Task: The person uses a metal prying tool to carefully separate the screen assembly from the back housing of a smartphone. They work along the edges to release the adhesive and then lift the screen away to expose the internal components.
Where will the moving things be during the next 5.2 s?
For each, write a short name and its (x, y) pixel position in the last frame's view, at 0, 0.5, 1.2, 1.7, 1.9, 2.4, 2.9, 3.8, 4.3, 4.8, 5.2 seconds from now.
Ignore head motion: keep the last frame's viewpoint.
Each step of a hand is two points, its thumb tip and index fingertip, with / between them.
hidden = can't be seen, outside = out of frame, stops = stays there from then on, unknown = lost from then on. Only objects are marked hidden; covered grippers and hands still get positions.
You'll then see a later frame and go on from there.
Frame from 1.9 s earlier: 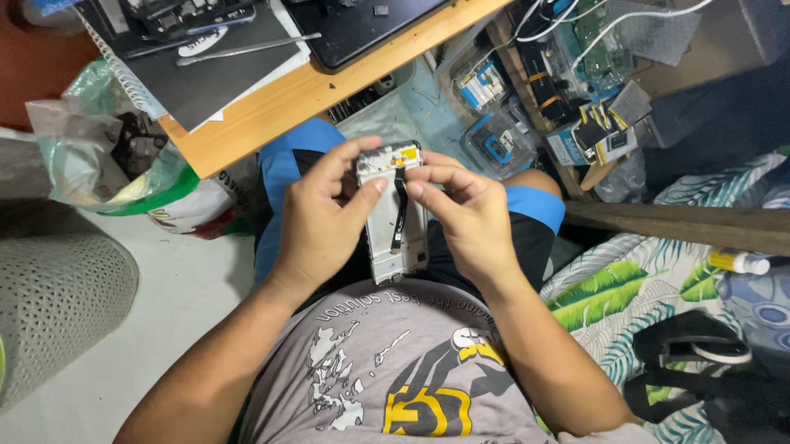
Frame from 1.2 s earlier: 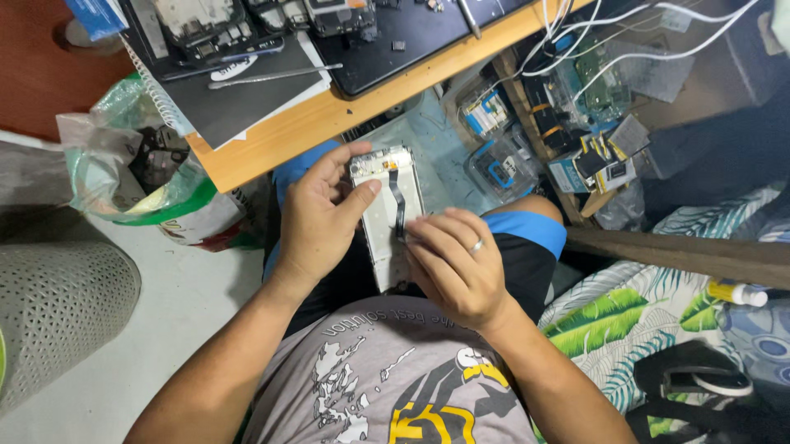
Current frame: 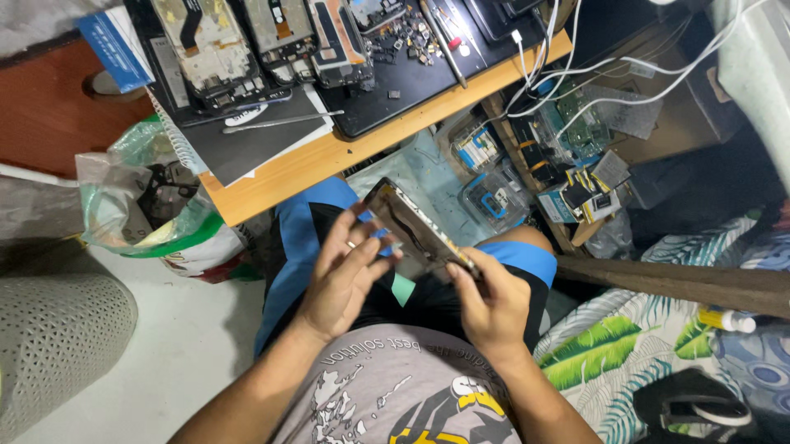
smartphone screen assembly: (416, 231) (379, 223) (372, 286) (372, 242) (372, 236) (370, 229) (370, 223) (402, 241) (396, 245) (400, 228) (400, 259)
metal craft knife prying tool: (441, 39) (441, 39) (441, 39) (441, 39) (439, 33) (446, 31) (474, 129) outside (722, 138) (495, 134) (338, 131)
left hand: (371, 241)/(368, 202) (363, 241)/(365, 183) (363, 238)/(403, 258) (339, 204)/(396, 208) (338, 199)/(397, 202) (338, 192)/(393, 193) (336, 184)/(395, 184) (374, 198)/(426, 202) (369, 201)/(419, 205) (374, 186)/(433, 203) (387, 208)/(425, 223)
right hand: (456, 269)/(462, 254) (398, 281)/(423, 217) (421, 264)/(374, 225) (469, 86)/(474, 86) (451, 76)/(463, 78) (462, 74)/(467, 78) (482, 159)/(481, 151) outside outside outside (366, 168)/(352, 144)

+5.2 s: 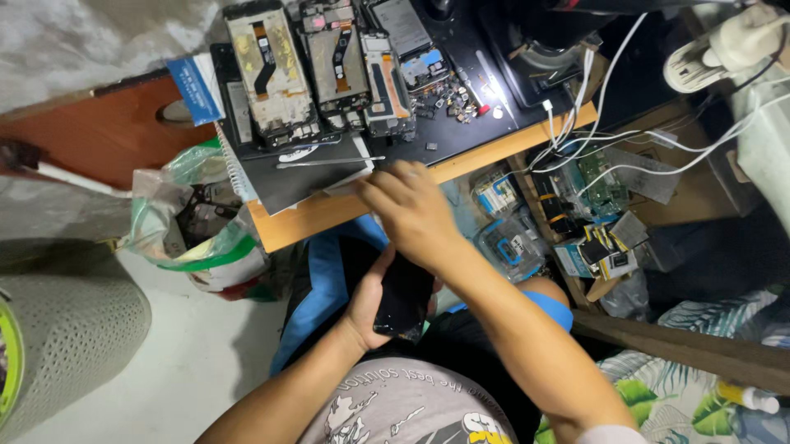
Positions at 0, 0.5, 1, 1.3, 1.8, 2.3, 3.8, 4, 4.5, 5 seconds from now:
smartphone screen assembly: (404, 294) (391, 288) (391, 290) (397, 279) (409, 284) (428, 282) (431, 307) (421, 298) (423, 230) (420, 225)
metal craft knife prying tool: (349, 180) (294, 165) (344, 172) (377, 171) stops
small dark and gold lighter: hidden hidden hidden hidden hidden (747, 269) (475, 275) (481, 273) (479, 302) (480, 297)
left hand: (391, 244)/(427, 258) (376, 247)/(410, 250) (378, 247)/(410, 250) (376, 242)/(418, 249) (388, 243)/(433, 251) (407, 246)/(450, 246) (417, 287)/(447, 273) (396, 269)/(441, 266) (386, 194)/(439, 191) (381, 198)/(427, 182)
right hand: (372, 208)/(360, 187) (316, 191)/(309, 171) (342, 209)/(336, 188) (526, 202)/(533, 186) outside (727, 227)/(782, 189) (455, 287)/(481, 252) (461, 286)/(484, 249) (470, 313)/(486, 275) (459, 307)/(487, 269)

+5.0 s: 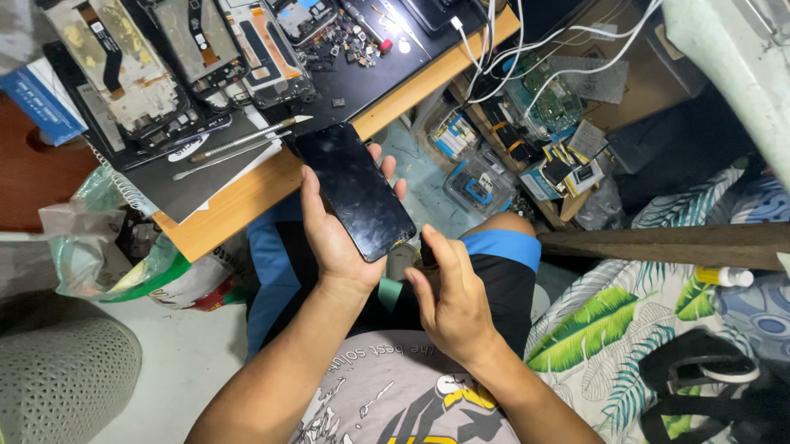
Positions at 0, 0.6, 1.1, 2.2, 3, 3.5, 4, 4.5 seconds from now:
smartphone screen assembly: (355, 191) (361, 191) (366, 187) (402, 219) (399, 240) (397, 232) (394, 218) (379, 216)
small dark and gold lighter: (428, 257) (432, 253) (420, 264) (430, 212) (432, 201) (419, 215) (409, 243) (450, 201)
left hand: (303, 170)/(354, 142) (305, 171)/(357, 143) (315, 171)/(358, 143) (383, 194)/(420, 184) (395, 216)/(418, 192) (385, 205)/(408, 182) (379, 192)/(404, 175) (341, 187)/(396, 177)
right hand: (410, 271)/(428, 226) (413, 268)/(435, 225) (401, 282)/(419, 237) (414, 231)/(428, 177) (414, 216)/(432, 167) (404, 235)/(416, 186) (396, 262)/(405, 214) (429, 221)/(447, 177)

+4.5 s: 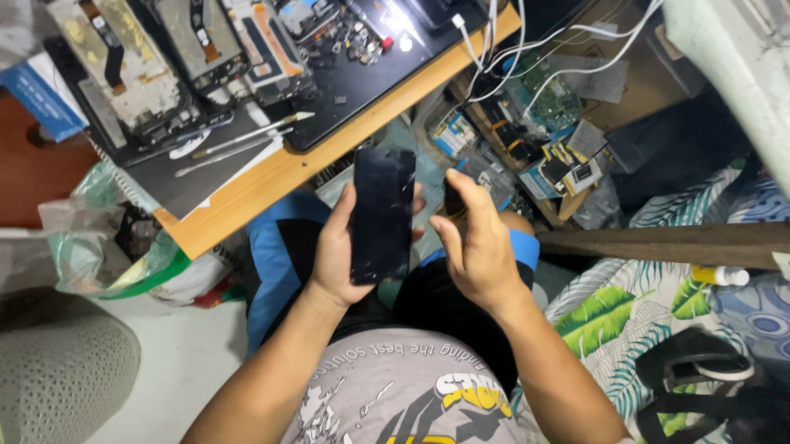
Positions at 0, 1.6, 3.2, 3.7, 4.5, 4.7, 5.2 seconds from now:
smartphone screen assembly: (383, 216) (372, 199) (385, 225) (341, 244) (328, 237) (332, 244) (379, 274)
metal craft knife prying tool: (252, 134) (252, 134) (252, 134) (252, 134) (238, 136) (300, 144) (518, 206)
small dark and gold lighter: (453, 201) (429, 248) hidden hidden hidden hidden hidden
left hand: (345, 186)/(399, 177) (330, 166)/(389, 157) (354, 193)/(405, 187) (308, 222)/(354, 207) (291, 215)/(341, 201) (292, 221)/(347, 207) (346, 240)/(406, 240)
right hand: (432, 221)/(451, 177) (414, 266)/(425, 220) (661, 60)/(686, 48) (297, 146)/(284, 129) (290, 139)/(274, 121) (332, 153)/(329, 133) (484, 210)/(492, 199)

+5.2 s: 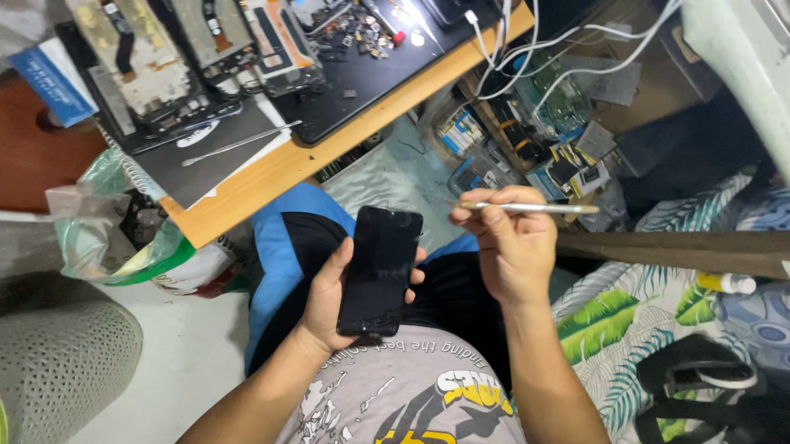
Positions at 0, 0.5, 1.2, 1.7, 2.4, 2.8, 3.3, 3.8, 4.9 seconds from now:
smartphone screen assembly: (379, 271) (395, 288) (395, 294) (395, 299) (403, 302) (405, 299) (408, 295) stops
metal craft knife prying tool: (525, 207) (520, 235) (517, 243) (517, 248) (506, 222) (504, 222) (499, 226) (501, 230) (506, 242)
left hand: (346, 235)/(408, 238) (361, 252)/(429, 269) (362, 256)/(429, 273) (360, 266)/(426, 271) (375, 279)/(381, 251) (438, 313)/(409, 246) (440, 294)/(414, 256) (435, 291)/(412, 254) (435, 287)/(413, 257)
right hand: (490, 210)/(498, 199) (473, 239)/(483, 226) (476, 246)/(485, 234) (476, 251)/(483, 240) (471, 234)/(472, 227) (465, 237)/(469, 228) (461, 241)/(465, 232) (460, 246)/(465, 236) (464, 255)/(471, 241)

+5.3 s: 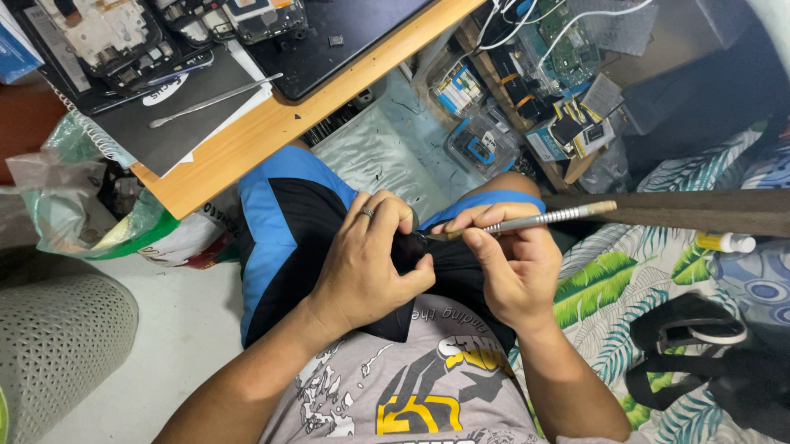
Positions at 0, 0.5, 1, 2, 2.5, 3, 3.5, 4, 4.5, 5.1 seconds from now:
smartphone screen assembly: (402, 269) (399, 265) (399, 266) (400, 267) (411, 270) (412, 270) (412, 270) (405, 268) (352, 185) (345, 227)
metal craft knife prying tool: (523, 222) (516, 232) (517, 241) (523, 230) (528, 224) (527, 227) (519, 211) (511, 173) (486, 211) (436, 146)
left hand: (425, 259)/(403, 225) (421, 254)/(395, 222) (420, 255)/(394, 222) (427, 261)/(404, 223) (437, 266)/(410, 212) (439, 271)/(411, 204) (439, 269)/(414, 201) (439, 274)/(413, 204) (358, 145)/(307, 121) (207, 173)/(285, 180)
right hand: (470, 234)/(481, 221) (464, 242)/(473, 228) (459, 247)/(472, 234) (470, 238)/(481, 226) (471, 236)/(484, 222) (472, 237)/(483, 224) (465, 230)/(473, 220) (465, 201)/(469, 188) (458, 217)/(448, 208) (415, 201)/(415, 189)

